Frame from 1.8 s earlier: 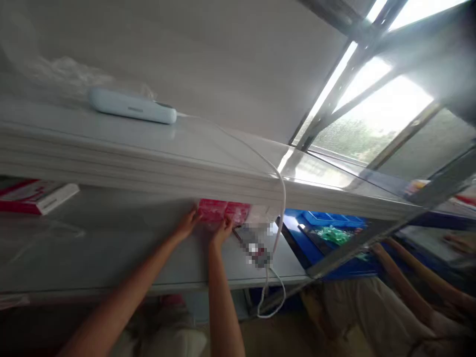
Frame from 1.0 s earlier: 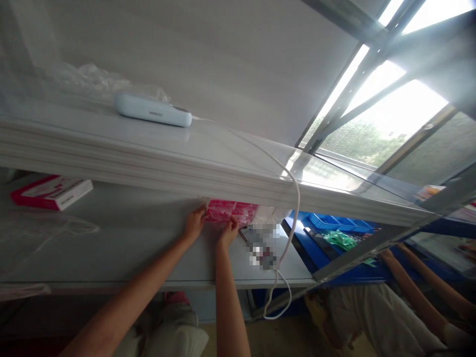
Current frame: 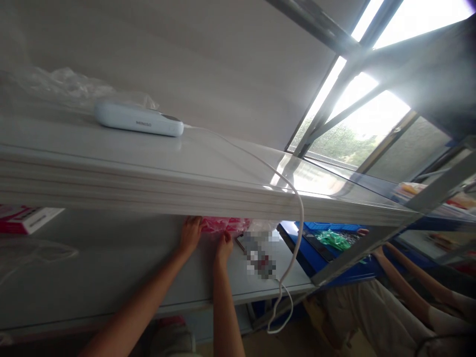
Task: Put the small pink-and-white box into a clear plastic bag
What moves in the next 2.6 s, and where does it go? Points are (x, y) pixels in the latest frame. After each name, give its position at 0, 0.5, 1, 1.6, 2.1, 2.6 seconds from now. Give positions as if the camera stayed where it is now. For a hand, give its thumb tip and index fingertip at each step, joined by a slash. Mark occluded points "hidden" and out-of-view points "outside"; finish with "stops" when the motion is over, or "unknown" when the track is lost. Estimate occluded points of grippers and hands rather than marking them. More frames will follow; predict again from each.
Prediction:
clear plastic bag: (31, 262) (31, 262) (31, 262) outside outside (70, 352)
left hand: (203, 225)/(205, 220) (205, 226)/(200, 217) (199, 257)/(198, 232) outside (5, 339)/(24, 332) outside
right hand: (224, 237)/(223, 232) (223, 237)/(224, 232) (219, 253)/(222, 240) (201, 276)/(203, 259) (193, 289)/(193, 269) (113, 324)/(117, 309)

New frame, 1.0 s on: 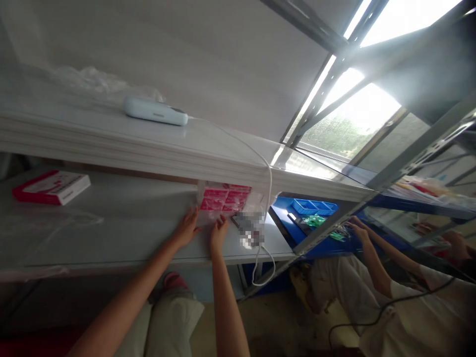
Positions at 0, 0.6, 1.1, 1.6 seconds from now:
clear plastic bag: (48, 228) outside (12, 272) (109, 276)
left hand: (200, 228)/(199, 209) (25, 284)/(14, 254) (66, 267)/(77, 265) (60, 302)/(74, 303)
right hand: (217, 225)/(219, 216) (201, 241)/(203, 230) (195, 249)/(195, 236) (139, 261)/(140, 254)

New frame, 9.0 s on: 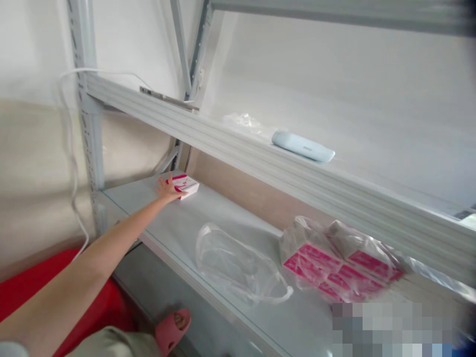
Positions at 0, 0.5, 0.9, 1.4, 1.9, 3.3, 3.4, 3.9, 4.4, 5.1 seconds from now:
small pink-and-white box: (183, 185) (166, 194) (188, 335) (247, 282) (237, 253) (241, 276) stops
clear plastic bag: (238, 265) (238, 265) (238, 265) (238, 265) (238, 265) (248, 268) (249, 270) (247, 269) (245, 270) (237, 263)
left hand: (188, 193)/(170, 174) (155, 187)/(152, 176) (169, 297)/(198, 230) (228, 277)/(244, 238) (211, 285)/(226, 294) (242, 239)/(243, 236) (262, 248)/(260, 246) (259, 243)/(258, 241) (257, 264)/(258, 237) (244, 246)/(244, 248)

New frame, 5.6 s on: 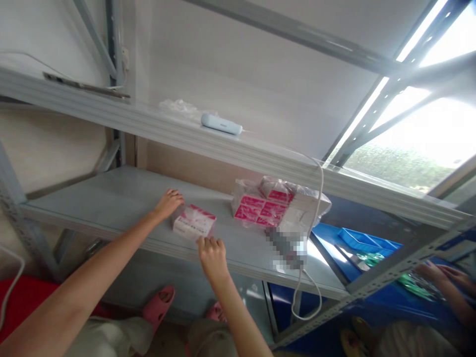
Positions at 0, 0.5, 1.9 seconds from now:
small pink-and-white box: (194, 222) (193, 222) (259, 197)
clear plastic bag: (193, 222) (192, 223) (257, 196)
left hand: (182, 204)/(185, 206) (165, 228)/(163, 221) unknown
right hand: (201, 240)/(201, 244) (212, 206)/(207, 210) (267, 192)/(267, 184)

